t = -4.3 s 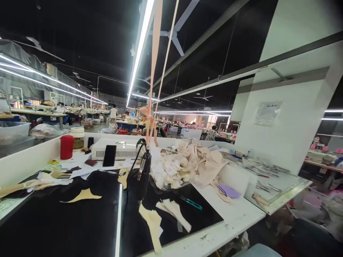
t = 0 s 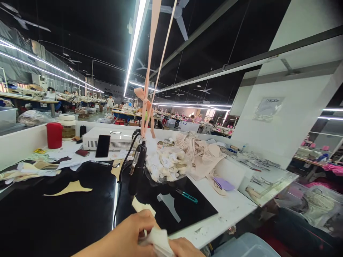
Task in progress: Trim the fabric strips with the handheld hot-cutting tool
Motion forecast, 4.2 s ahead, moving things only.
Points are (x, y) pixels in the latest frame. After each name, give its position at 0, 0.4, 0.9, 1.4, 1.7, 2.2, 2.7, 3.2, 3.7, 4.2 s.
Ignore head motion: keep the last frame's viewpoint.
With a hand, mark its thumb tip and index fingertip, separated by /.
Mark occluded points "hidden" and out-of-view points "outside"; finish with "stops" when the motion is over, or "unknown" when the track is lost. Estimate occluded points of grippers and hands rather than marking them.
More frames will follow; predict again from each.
stack of white fabric pieces: (159, 241) (157, 239) (157, 247) (153, 236) (154, 228) (181, 208) (175, 208) stops
translucent gray pattern piece: (169, 204) (169, 204) (169, 204) (166, 200) (164, 200) (170, 202) (176, 204) (183, 207) (180, 206) (178, 206)
left hand: (158, 254)/(157, 251) (153, 241)/(152, 256) (145, 247)/(158, 241) (146, 226)/(149, 230) (152, 218)/(148, 228) (181, 203)/(175, 207) (172, 200)/(170, 194) (182, 190)/(177, 205) (185, 196)/(177, 198) (182, 197)/(178, 199)

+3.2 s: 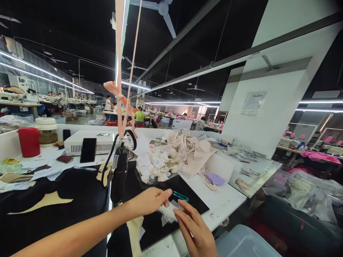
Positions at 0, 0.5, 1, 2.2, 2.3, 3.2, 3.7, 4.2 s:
left hand: (171, 191)/(167, 207) (174, 198)/(166, 200) (170, 198)/(167, 201) (126, 237)/(137, 231) (131, 238)/(137, 234) (139, 243)/(140, 229) (136, 250)/(142, 220) (124, 249)/(132, 242)
right hand: (182, 221)/(174, 211) (177, 214)/(171, 210) (172, 203)/(167, 199) (142, 224)/(142, 222) (141, 223)/(141, 221) (143, 236)/(140, 229) (144, 226)/(141, 236) (144, 230)/(142, 227)

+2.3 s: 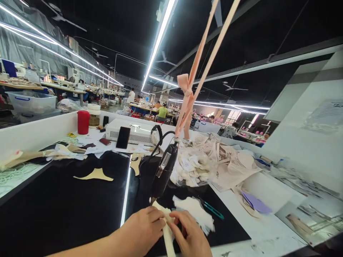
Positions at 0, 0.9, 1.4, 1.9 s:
left hand: (161, 232)/(167, 231) (171, 241)/(170, 226) (166, 247)/(172, 219) (158, 241)/(164, 237)
right hand: (172, 222)/(170, 219) (171, 234)/(167, 226) (174, 225)/(169, 233) (174, 229)/(170, 224)

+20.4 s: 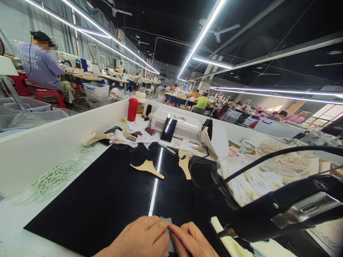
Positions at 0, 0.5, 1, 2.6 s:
translucent gray pattern piece: (169, 234) (175, 240) (175, 244) hidden
black handheld hot-cutting tool: (287, 211) (287, 211) (280, 201) (222, 196)
left hand: (168, 240)/(167, 237) (173, 250)/(168, 238) (169, 246)/(168, 242) unknown

